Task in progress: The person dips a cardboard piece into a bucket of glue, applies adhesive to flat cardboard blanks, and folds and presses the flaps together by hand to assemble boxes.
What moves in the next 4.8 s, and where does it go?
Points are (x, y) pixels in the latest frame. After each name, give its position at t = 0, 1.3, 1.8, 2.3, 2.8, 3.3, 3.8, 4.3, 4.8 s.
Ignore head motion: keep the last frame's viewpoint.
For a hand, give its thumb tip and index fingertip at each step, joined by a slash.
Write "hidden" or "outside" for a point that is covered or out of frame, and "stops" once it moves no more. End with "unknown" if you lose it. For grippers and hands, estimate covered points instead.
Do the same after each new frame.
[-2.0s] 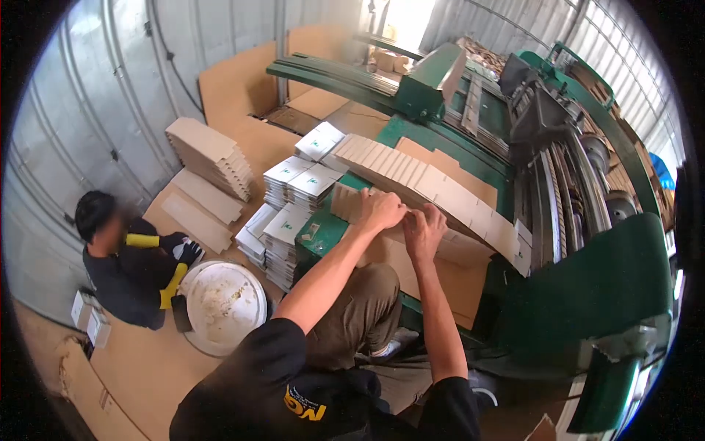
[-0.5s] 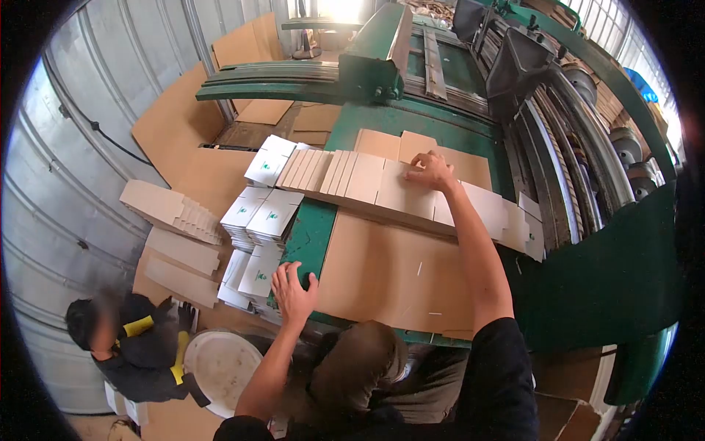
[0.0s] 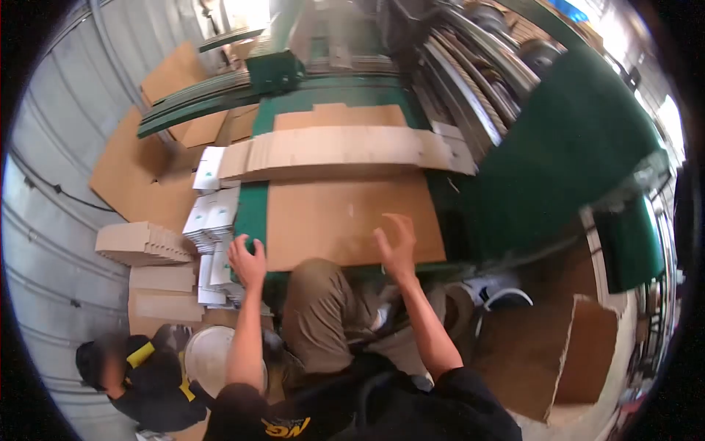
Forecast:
small white cardboard glue spreader: hidden (229, 396) (216, 381) (226, 388) (229, 382) (217, 384) (219, 254) (241, 139) (257, 149)
left hand: (256, 242)/(245, 237) (223, 397)/(222, 398) (209, 383)/(208, 384) (225, 393)/(223, 394) (235, 388)/(235, 389) (213, 389)/(201, 382) (206, 267)/(199, 257) (230, 137)/(228, 135) (246, 146)/(246, 150)
right hand: (372, 233)/(381, 217) (389, 260)/(375, 261) (391, 259)/(381, 258) (390, 261)/(386, 257) (391, 261)/(386, 256) (389, 262)/(378, 261) (368, 216)/(369, 208) (320, 176)/(319, 150) (318, 178)/(317, 151)

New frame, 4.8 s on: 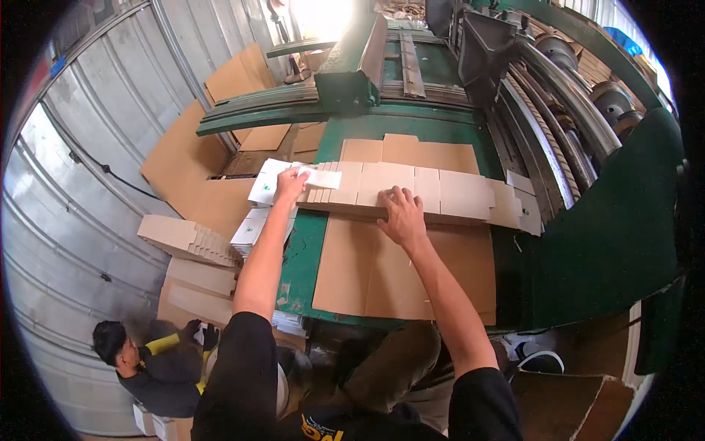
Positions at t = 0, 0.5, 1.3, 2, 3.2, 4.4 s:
small white cardboard glue spreader: (321, 178) (321, 171) (314, 169) (315, 175) (298, 172) (243, 296)
left hand: (309, 173)/(308, 177) (309, 162)/(306, 164) (303, 161)/(302, 166) (304, 167)/(300, 166) (287, 166)/(285, 169) (228, 294)/(227, 291)

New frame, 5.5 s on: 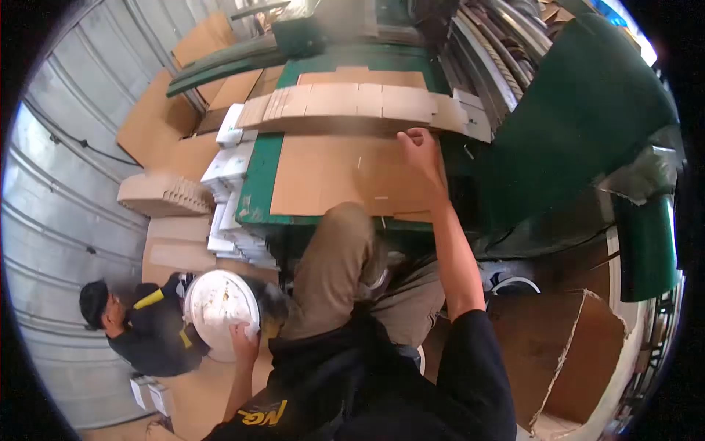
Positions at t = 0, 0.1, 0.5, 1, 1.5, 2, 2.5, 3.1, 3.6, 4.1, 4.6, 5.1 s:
brown and white cardboard box blank: (383, 101) (383, 101) (390, 104) (384, 113) (346, 168) (362, 176) (366, 182) stops
left hand: (252, 334)/(247, 326) (251, 329)/(247, 321) (232, 274)/(225, 264) (331, 176)/(336, 170) (331, 185)/(326, 189) (329, 189)/(326, 169) (340, 203)/(346, 160) stops
right hand: (393, 135)/(399, 133) (412, 119)/(424, 118) (415, 116)/(443, 120) (447, 142)/(452, 140) (366, 188)/(370, 163) (364, 200)/(362, 167) (365, 208)/(362, 172) (362, 207)/(362, 170) (362, 208)/(363, 169) (363, 211)/(359, 161) (364, 211)/(354, 170) (354, 216)/(352, 186)

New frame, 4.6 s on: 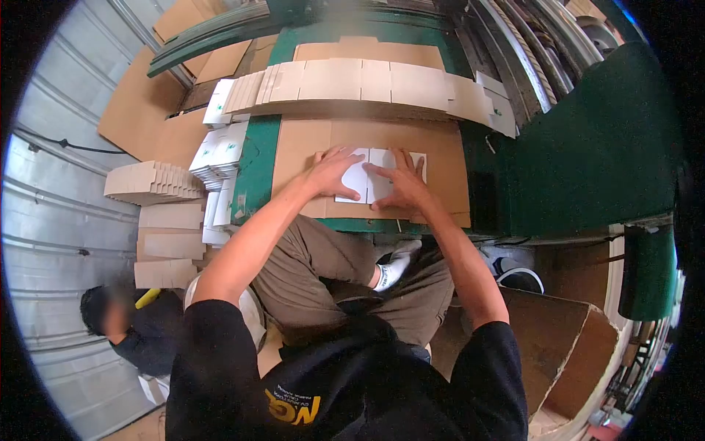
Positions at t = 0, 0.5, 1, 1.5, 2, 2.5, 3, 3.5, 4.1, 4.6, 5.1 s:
brown and white cardboard box blank: (381, 176) (380, 178) (381, 177) (382, 178) (384, 178) (380, 178) (382, 179) (384, 178) (385, 196) hidden hidden
brown and white cardboard box blank: (391, 83) (391, 83) (391, 83) (391, 83) (391, 83) (391, 83) (391, 83) (394, 83) (377, 155) (366, 173) (367, 172)
left hand: (356, 201)/(362, 157) (354, 202)/(361, 157) (354, 201)/(362, 157) (356, 202)/(356, 163) (355, 205)/(354, 169) (355, 203)/(355, 169) (354, 201)/(354, 168) (356, 201)/(355, 168) (354, 200)/(350, 180) stops
right hand: (378, 215)/(367, 166) (368, 222)/(364, 186) (348, 257)/(355, 253) (317, 281)/(333, 283) (331, 279)/(337, 266) (378, 198)/(379, 192) (378, 200)/(380, 194) (433, 98)/(458, 107) (450, 166)/(459, 150) (378, 208)/(376, 168) (375, 212)/(372, 165)

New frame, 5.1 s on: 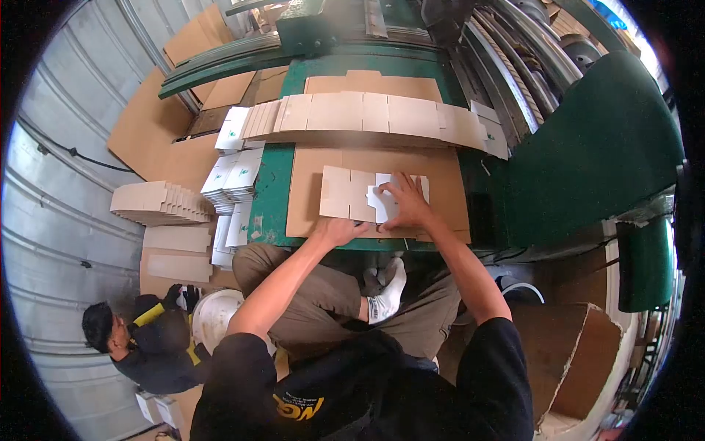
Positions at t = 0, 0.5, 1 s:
brown and white cardboard box blank: (374, 197) (386, 197) (389, 199)
left hand: (367, 223)/(363, 203) (363, 223)/(355, 184) (368, 224)/(370, 178)

